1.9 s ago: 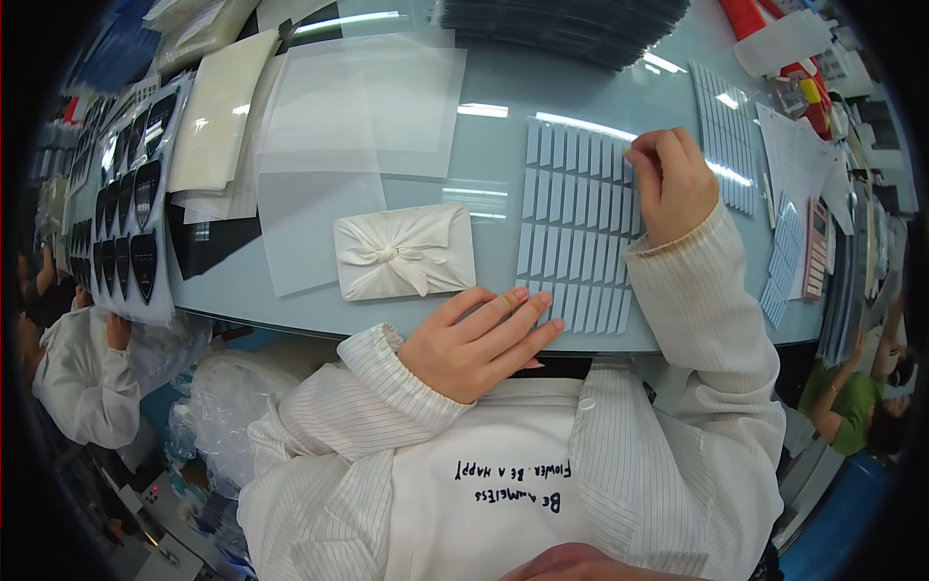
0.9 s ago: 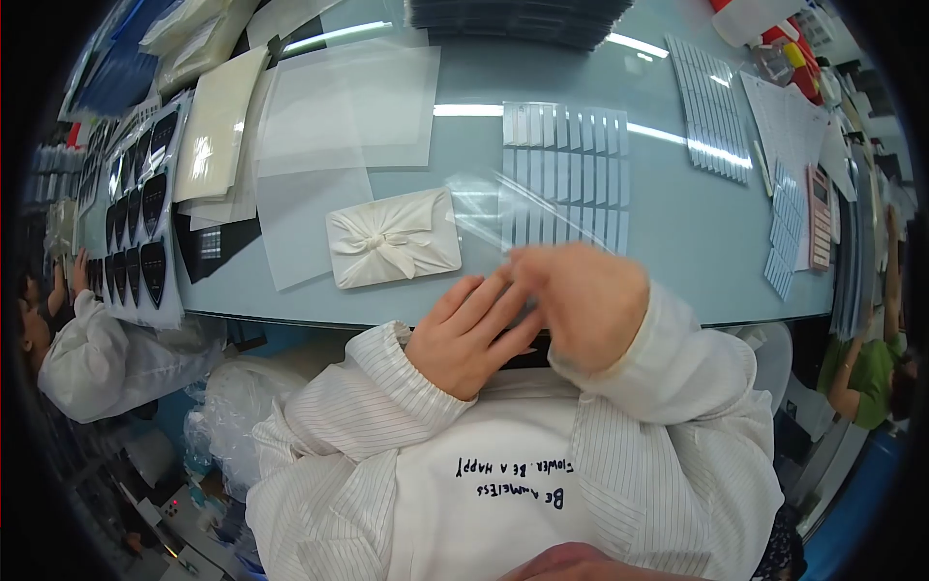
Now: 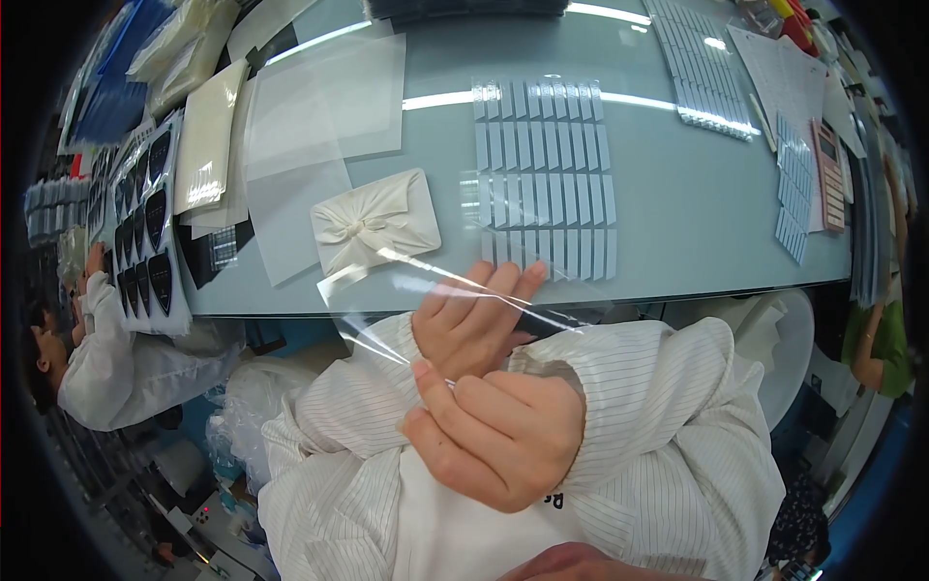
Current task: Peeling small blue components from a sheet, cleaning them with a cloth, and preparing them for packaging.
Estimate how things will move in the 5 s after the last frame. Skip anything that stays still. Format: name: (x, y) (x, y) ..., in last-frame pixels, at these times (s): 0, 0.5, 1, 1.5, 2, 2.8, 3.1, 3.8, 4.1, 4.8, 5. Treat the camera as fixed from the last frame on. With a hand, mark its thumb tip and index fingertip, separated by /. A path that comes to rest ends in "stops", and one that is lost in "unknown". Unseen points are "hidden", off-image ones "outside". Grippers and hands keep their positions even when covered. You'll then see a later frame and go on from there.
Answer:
full sheet of blue strips: (544, 174) (544, 174) (544, 174) (544, 174) (579, 157) (691, 63) stops
clear plastic film: (443, 308) (452, 374) hidden hidden hidden hidden hidden hidden hidden hidden hidden
full sheet of blue strips: hidden hidden hidden hidden hidden outside outside outside hidden outside (579, 192)
left hand: (529, 326)/(537, 266) (469, 356)/(504, 293) (491, 342)/(519, 288) (494, 327)/(512, 268) (501, 324)/(509, 270) (358, 25)/outside outside unknown
right hand: (430, 414)/(424, 404) (414, 467)/(407, 463) (583, 90)/(584, 74) (669, 254)/(653, 197) (673, 202)/(669, 188) (739, 104)/(758, 92) (756, 143)/(769, 132) (737, 165)/(746, 151) (721, 164)/(731, 150) (708, 180)/(705, 169) (654, 237)/(630, 252)

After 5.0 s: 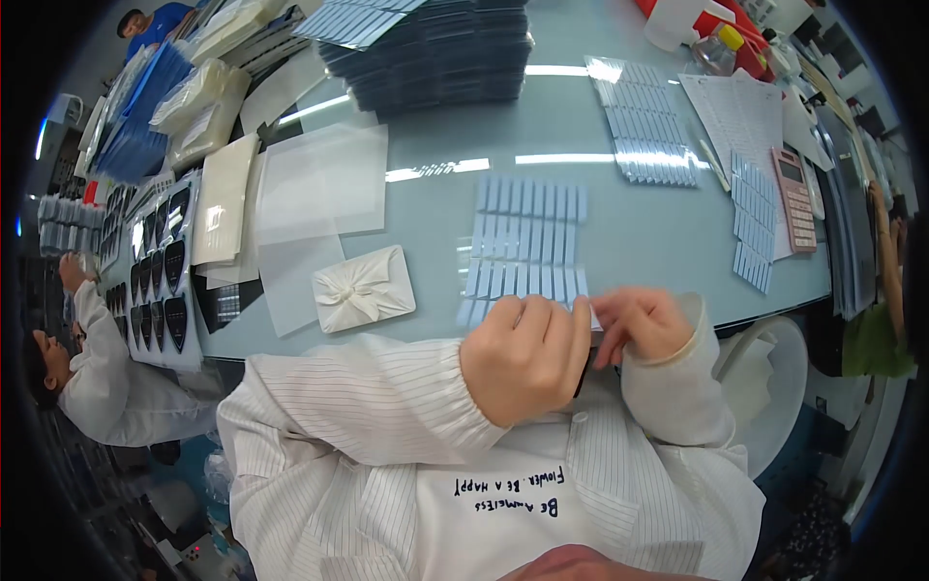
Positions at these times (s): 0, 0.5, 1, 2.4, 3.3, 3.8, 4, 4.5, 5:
full sheet of blue strips: (527, 259) (543, 286) (528, 270) (602, 313) stops
partial sheet of blue strips: (753, 221) (753, 221) (753, 221) (725, 258) (719, 264) (713, 261) (711, 257) (709, 272) (708, 235)
small blue strip: hidden hidden hidden hidden hidden hidden (690, 268) (712, 282) (690, 262)
left hand: (558, 334)/(580, 301) (517, 336)/(537, 289) (515, 373)/(509, 306) (693, 231)/(684, 251) (692, 251)/(672, 265) (685, 251)/(669, 264) (672, 247)/(658, 260) (676, 232)/(662, 242) (695, 196)/(678, 169)
right hand: (606, 291)/(588, 307) (622, 292)/(608, 295) (683, 261)/(694, 241) (729, 315)/(742, 294) (701, 285)/(709, 263) (702, 281)/(708, 263) (702, 283)/(706, 264) (733, 300)/(738, 278) (696, 271)/(703, 255)

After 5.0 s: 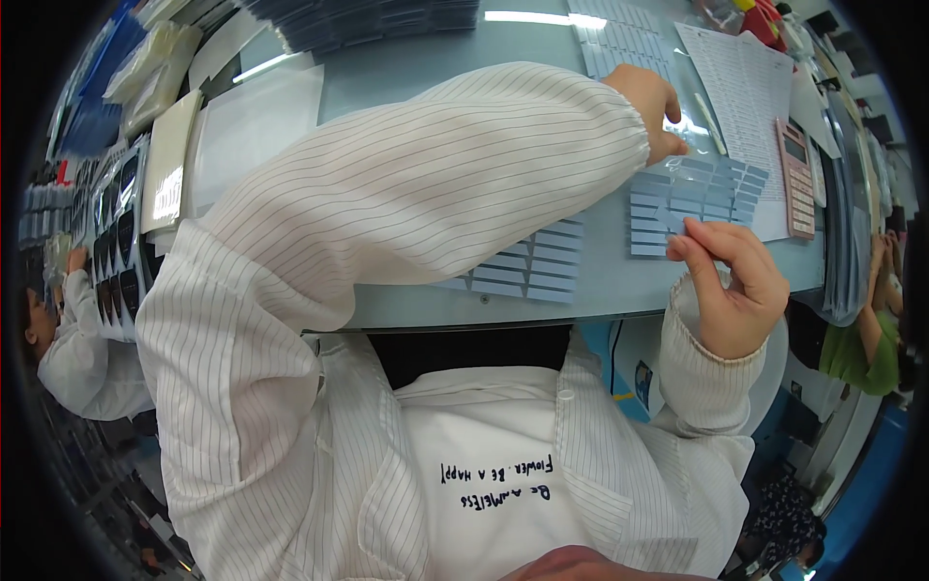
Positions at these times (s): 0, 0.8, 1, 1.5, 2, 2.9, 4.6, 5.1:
small blue strip: (671, 229) (558, 216) (516, 219) (450, 212) (446, 204) (462, 173) (457, 178) (456, 177)
left hand: (682, 155)/(665, 122) (426, 304)/(430, 211) (408, 294)/(413, 205) (413, 237)/(418, 201) (412, 230)/(414, 193) (401, 234)/(411, 189) (395, 241)/(415, 192) unknown
right hand: (676, 242)/(686, 224) (582, 234)/(584, 214) (547, 230)/(547, 210) (488, 223)/(481, 202) (478, 224)/(464, 190) (496, 174)/(487, 155) stops

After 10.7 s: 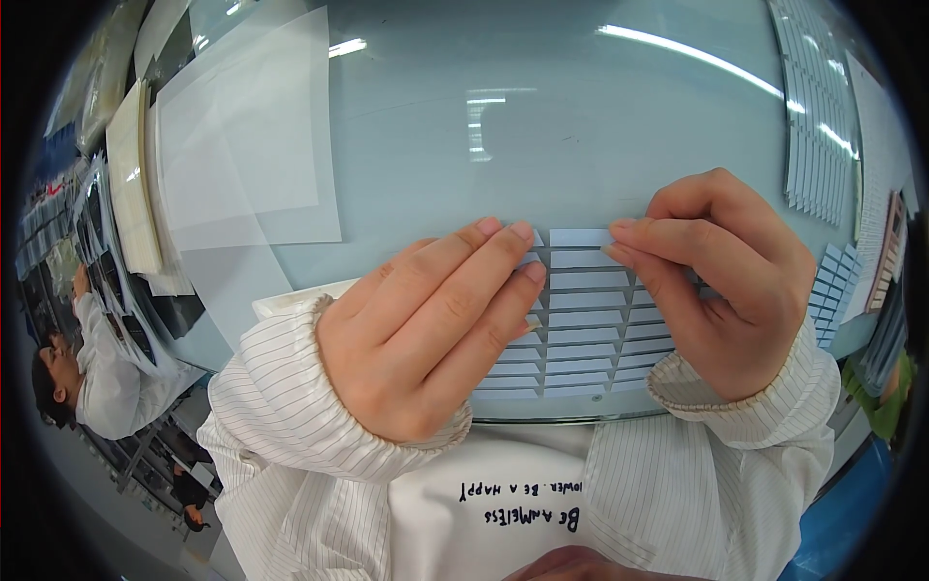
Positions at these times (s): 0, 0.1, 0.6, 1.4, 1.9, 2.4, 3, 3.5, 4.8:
left hand: (484, 306)/(516, 262) (484, 306)/(517, 262) (489, 310)/(515, 266) (491, 306)/(512, 267) (488, 311)/(512, 266) (486, 304)/(506, 257) (500, 319)/(534, 252) (520, 329)/(534, 250) (517, 325)/(538, 244)
right hand: (634, 246)/(633, 232) (634, 245)/(633, 231) (631, 258)/(632, 238) (633, 256)/(631, 237) (635, 258)/(630, 236) (635, 260)/(630, 237) (633, 260)/(630, 236) (638, 265)/(628, 233) (691, 270)/(650, 215)

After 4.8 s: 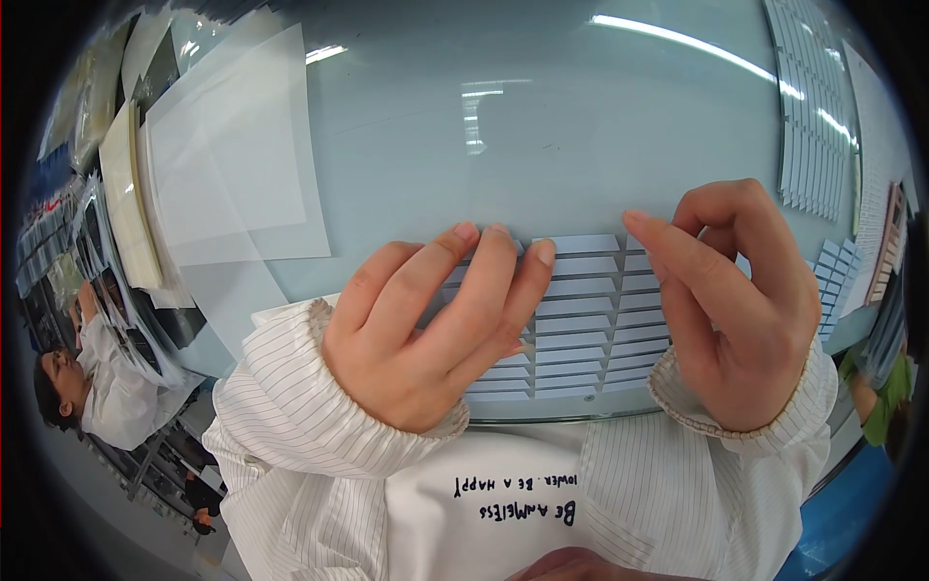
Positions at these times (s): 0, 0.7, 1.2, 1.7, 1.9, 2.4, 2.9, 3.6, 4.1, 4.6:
full sheet of blue strips: (537, 318) (537, 318) (537, 318) (537, 318) (537, 318) (537, 318) (537, 318) (546, 327) (560, 266) (548, 268)
left hand: (511, 330)/(529, 251) (505, 329)/(531, 250) (492, 303)/(516, 188) (511, 277)/(481, 142) (513, 271)/(489, 136) (520, 271)/(510, 119) (524, 275)/(532, 125) (401, 374)/(307, 404) (525, 397)/(542, 343) (522, 382)/(545, 324)
right hand: (685, 275)/(642, 223) (643, 297)/(634, 251) (681, 248)/(680, 165) (634, 248)/(633, 173) (619, 255)/(604, 175) (614, 251)/(604, 173) (613, 261)/(605, 186) (698, 256)/(683, 204) (698, 268)/(708, 218) (598, 341)/(636, 197)

